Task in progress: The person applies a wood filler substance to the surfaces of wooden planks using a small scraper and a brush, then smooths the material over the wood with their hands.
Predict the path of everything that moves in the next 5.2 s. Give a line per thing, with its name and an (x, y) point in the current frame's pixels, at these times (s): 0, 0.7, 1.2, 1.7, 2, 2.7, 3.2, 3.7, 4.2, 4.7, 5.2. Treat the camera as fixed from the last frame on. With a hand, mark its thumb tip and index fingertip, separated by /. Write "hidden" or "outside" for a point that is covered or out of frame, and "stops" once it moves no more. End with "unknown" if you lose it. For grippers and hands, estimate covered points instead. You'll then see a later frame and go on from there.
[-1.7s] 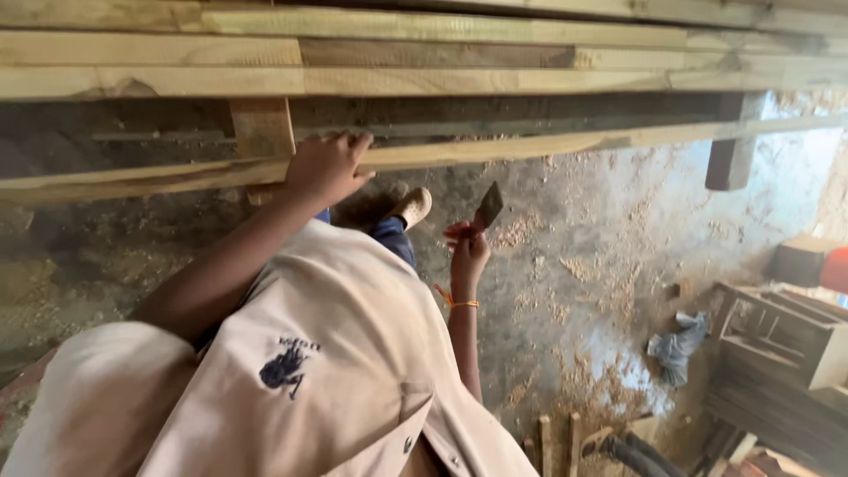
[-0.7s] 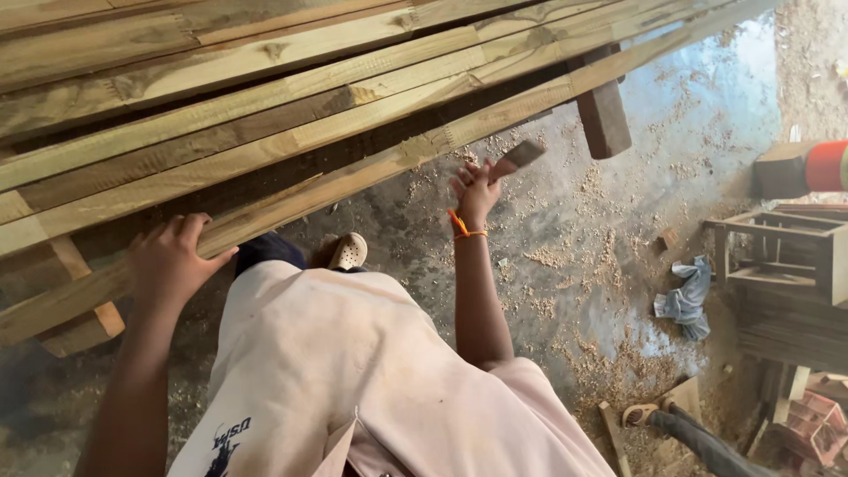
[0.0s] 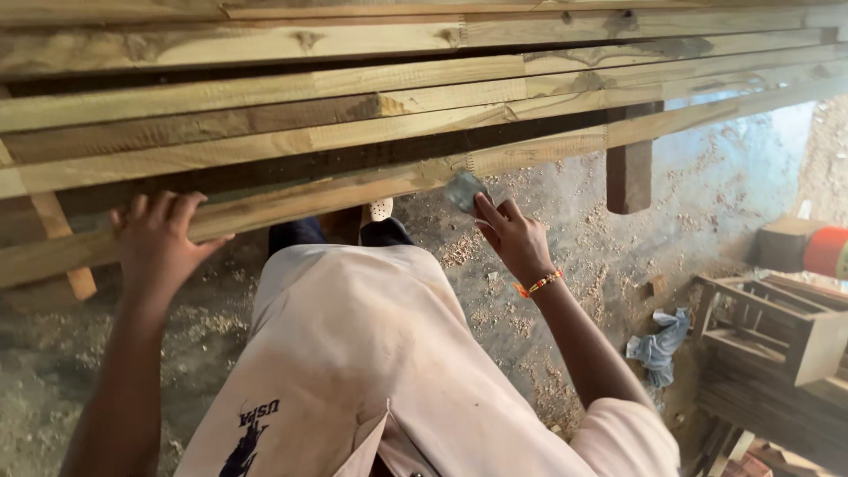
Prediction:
small metal scraper with brown handle: (473, 200) (456, 165) (441, 191) (419, 166) (421, 169) (420, 162) (419, 152) (452, 238) (497, 168) (465, 85) outside
long finger-jointed wooden plank: (431, 172) (410, 171) (402, 166) (384, 151) (386, 148) (384, 146) (388, 153) (415, 163) (435, 163) (397, 104) outside
left hand: (227, 237)/(193, 203) (218, 227)/(172, 197) (197, 230)/(154, 203) (190, 226)/(138, 203) (196, 232)/(141, 208) (183, 222)/(134, 193) (208, 233)/(156, 210) (208, 255)/(177, 212) (214, 257)/(179, 214) (60, 186)/outside outside
right hand: (482, 222)/(479, 195) (464, 190)/(461, 180) (441, 197)/(449, 215) (416, 171)/(427, 195) (416, 171)/(429, 192) (421, 172)/(433, 198) (421, 166)/(425, 195) (478, 190)/(464, 209) (496, 153)/(484, 139) (465, 66)/(449, 31) outside

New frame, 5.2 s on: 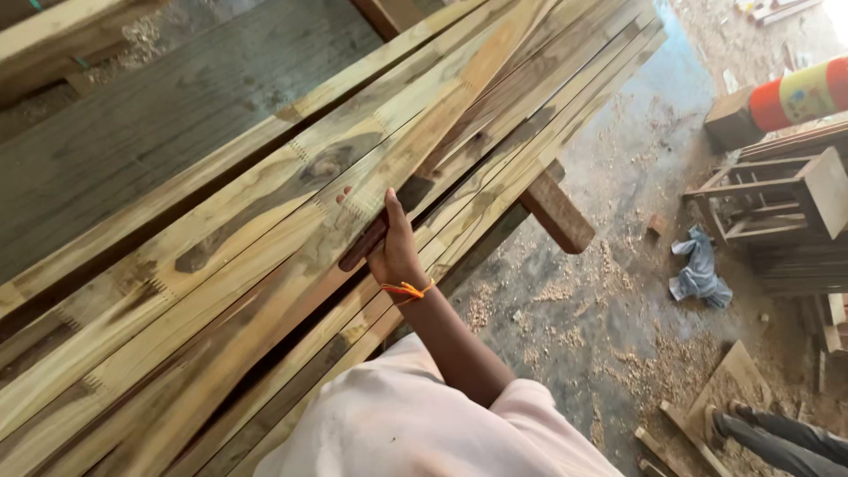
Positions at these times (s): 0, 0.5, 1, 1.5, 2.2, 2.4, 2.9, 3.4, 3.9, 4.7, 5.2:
small metal scraper with brown handle: (395, 213) (425, 218) (425, 207) (408, 186) (365, 210) (370, 214) (377, 221) (367, 226) (368, 207) (382, 192) (400, 163)
long finger-jointed wooden plank: (338, 228) (294, 159) (241, 170) (200, 198) stops
long finger-jointed wooden plank: (437, 154) (437, 154) (437, 154) (437, 154) (437, 154) (437, 154) (315, 225) (323, 231) (359, 202) (413, 175) (466, 146)
left hand: (154, 421)/(98, 414) (100, 399)/(42, 405) (34, 372)/outside outside (265, 328)/(219, 315) (267, 330)/(222, 326) (262, 328)/(233, 316) (261, 338)/(238, 323) (252, 353)/(236, 351) (296, 318)/(261, 316) (290, 343)/(247, 335)
right hand: (396, 196)/(370, 195) (422, 198)/(404, 197) (424, 192)/(409, 191) (400, 182)/(395, 176) (372, 196)/(349, 171) (379, 207)/(359, 180) (395, 215)/(368, 192) (379, 222)/(357, 207) (376, 206)/(357, 191) (391, 186)/(385, 179) (416, 175)/(427, 172)

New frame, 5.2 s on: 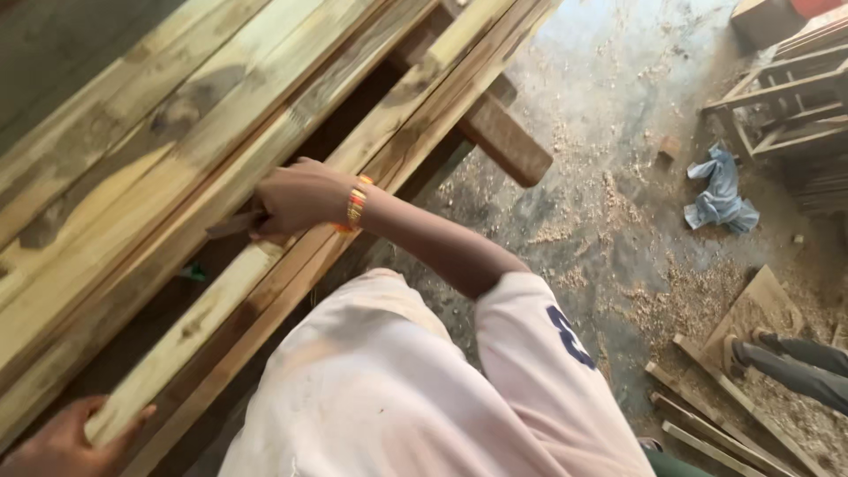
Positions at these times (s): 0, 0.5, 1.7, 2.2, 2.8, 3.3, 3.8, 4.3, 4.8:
small metal scraper with brown handle: (242, 223) (331, 241) (316, 377) (338, 409) (250, 362) (237, 388) (268, 373) (218, 358) (295, 356)
long finger-jointed wooden plank: (278, 232) (232, 291) outside outside outside outside outside (25, 415) (120, 369)
left hand: (146, 412)/(100, 401) (249, 403)/(207, 394) outside outside outside outside outside outside outside
right hand: (260, 239)/(287, 226) (332, 252)/(342, 244) (329, 391)/(327, 391) (339, 418)/(341, 411) (252, 374)/(249, 357) (243, 392)/(232, 379) (272, 386)/(264, 366) (226, 361)/(211, 353) (280, 358)/(292, 346)

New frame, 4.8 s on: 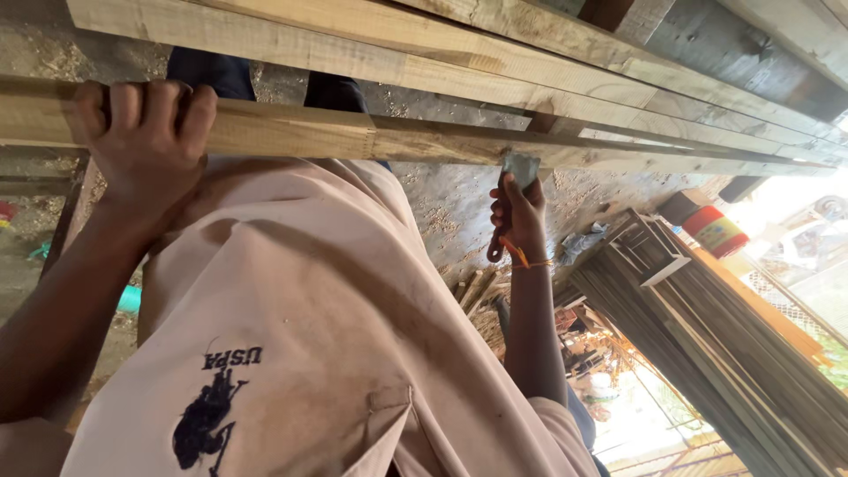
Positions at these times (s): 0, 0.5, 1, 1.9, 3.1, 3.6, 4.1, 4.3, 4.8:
small metal scraper with brown handle: (514, 189) (534, 172) (519, 210) (449, 271) (440, 186) (483, 193) (457, 213) (439, 229) (587, 189)
long finger-jointed wooden plank: (610, 159) (627, 189) (604, 250) (682, 244) (705, 255) (696, 243) (705, 174) (705, 174) (648, 166)
left hand: (183, 106)/(190, 96) (160, 95)/(163, 84) (164, 92)/(170, 85) (333, 125)/(305, 97) (393, 178)/(365, 140) (379, 167)/(372, 129) (368, 187)/(433, 171) (341, 178)/(405, 164) (481, 209)/(545, 195)
right hand: (508, 175)/(513, 171) (530, 168)/(539, 167) (505, 202)/(508, 198) (469, 261)/(456, 260) (446, 187)/(428, 196) (461, 200)/(497, 179) (444, 215)/(479, 201) (432, 228)/(463, 210) (579, 195)/(580, 195)

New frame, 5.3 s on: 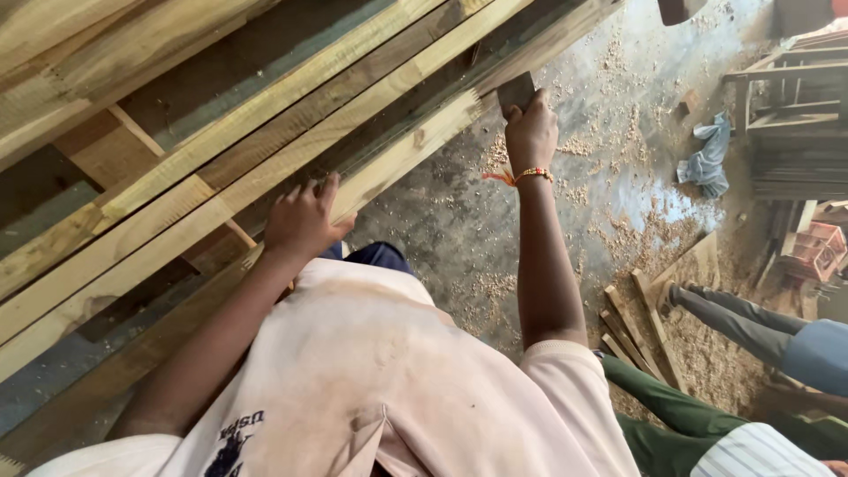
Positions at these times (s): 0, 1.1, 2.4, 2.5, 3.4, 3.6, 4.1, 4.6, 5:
small metal scraper with brown handle: (519, 99) (520, 104) (529, 103) (534, 99) (533, 116) (530, 115) (533, 129) (548, 111) (499, 170)
long finger-jointed wooden plank: (450, 119) (449, 125) (463, 115) (468, 111) (476, 113) (477, 105) (486, 106) (481, 102) (469, 87)
left hand: (353, 221)/(333, 175) (350, 231)/(326, 176) (373, 220)/(348, 171) (371, 219)/(349, 171) (373, 211)/(353, 168) (372, 212)/(352, 166) (371, 207)/(353, 161) (369, 207)/(351, 158) (367, 194)/(360, 141)
right hand: (516, 111)/(533, 105) (517, 109)/(535, 108) (528, 106)/(545, 108) (529, 109)/(547, 111) (527, 118)/(542, 125) (529, 119)/(540, 121) (526, 125)/(536, 135) (531, 114)/(544, 122) (495, 169)/(506, 181)

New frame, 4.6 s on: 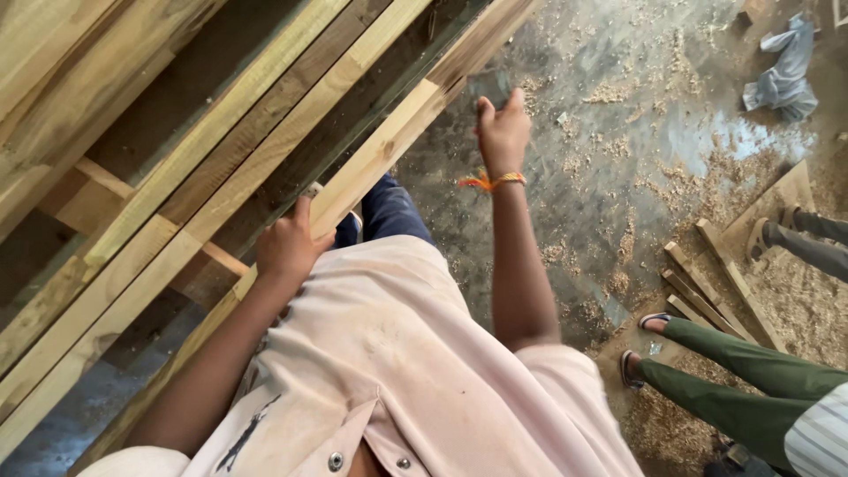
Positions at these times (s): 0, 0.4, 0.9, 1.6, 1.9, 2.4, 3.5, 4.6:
small metal scraper with brown handle: (493, 93) (462, 166) (401, 312) (388, 267) (395, 289) (475, 192) outside outside
long finger-jointed wooden plank: (421, 103) (401, 94) (359, 105) (350, 102) (344, 135) (380, 113) (382, 133) (388, 128)
left hand: (334, 235)/(305, 192) (324, 224)/(299, 177) (275, 223)/(271, 190) (273, 210)/(244, 177) (298, 174)/(285, 154) (369, 97)/(363, 97) (399, 147)/(368, 102) (401, 145)/(368, 111)
right hand: (476, 101)/(493, 105) (456, 166)/(473, 175) (376, 294)/(400, 294) (376, 267)/(390, 267) (379, 276)/(397, 265) (467, 194)/(478, 193) (541, 10)/outside (527, 7)/outside

